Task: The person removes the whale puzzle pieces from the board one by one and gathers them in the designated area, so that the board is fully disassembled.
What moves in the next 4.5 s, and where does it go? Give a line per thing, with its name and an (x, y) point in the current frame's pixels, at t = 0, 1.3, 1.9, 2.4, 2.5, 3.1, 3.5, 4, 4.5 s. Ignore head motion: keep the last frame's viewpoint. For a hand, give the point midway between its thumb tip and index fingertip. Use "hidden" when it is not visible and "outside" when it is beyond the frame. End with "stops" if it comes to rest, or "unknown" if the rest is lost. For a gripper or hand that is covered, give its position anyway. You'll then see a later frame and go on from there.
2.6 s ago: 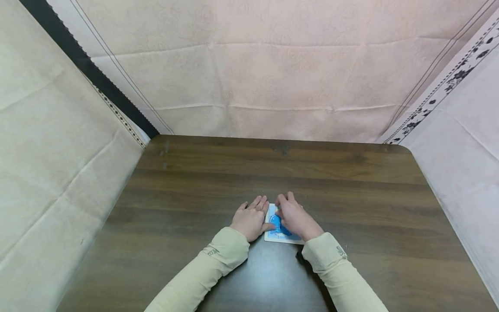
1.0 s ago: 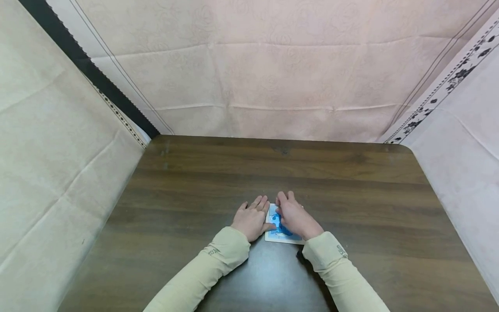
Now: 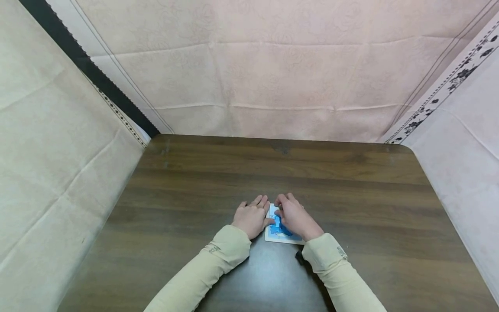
light blue corner puzzle piece: (274, 211) (274, 211) (275, 211) (278, 207) (283, 203) (320, 212) (322, 214) (322, 214) hidden
right hand: (275, 210) (275, 208) (275, 207) (279, 203) (284, 200) (321, 207) (322, 210) (322, 211) (305, 207)

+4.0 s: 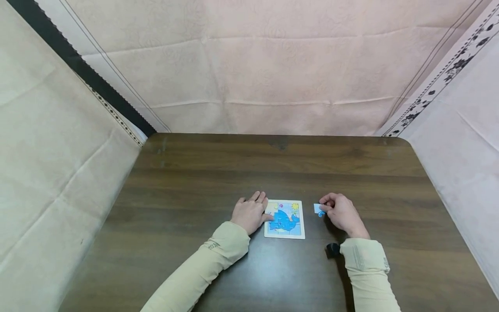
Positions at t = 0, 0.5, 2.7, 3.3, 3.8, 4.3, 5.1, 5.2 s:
right hand: (320, 206) (303, 203) (280, 212) stops

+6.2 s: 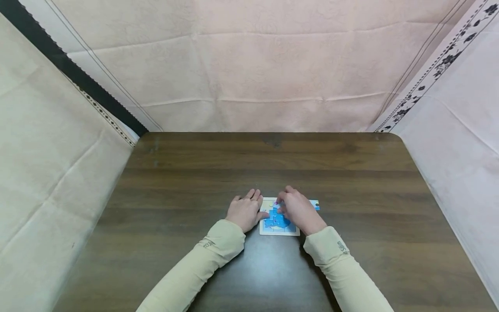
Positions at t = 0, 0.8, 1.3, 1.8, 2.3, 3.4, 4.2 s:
puzzle edge piece with pink mark: (278, 205) (277, 205) (278, 205) (279, 204) (279, 205) (291, 196) (330, 200)
right hand: (275, 209) (276, 207) (276, 207) (276, 207) (276, 206) (291, 194) (333, 198)

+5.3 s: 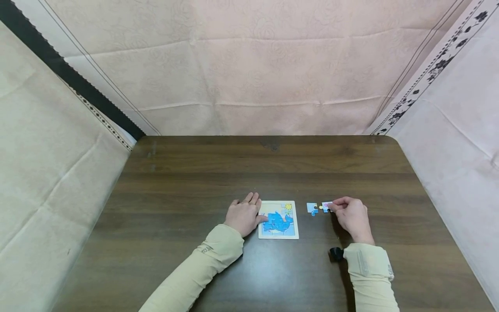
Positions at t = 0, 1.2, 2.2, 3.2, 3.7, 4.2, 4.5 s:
right hand: (330, 205) (330, 207) (331, 200) (282, 214) stops

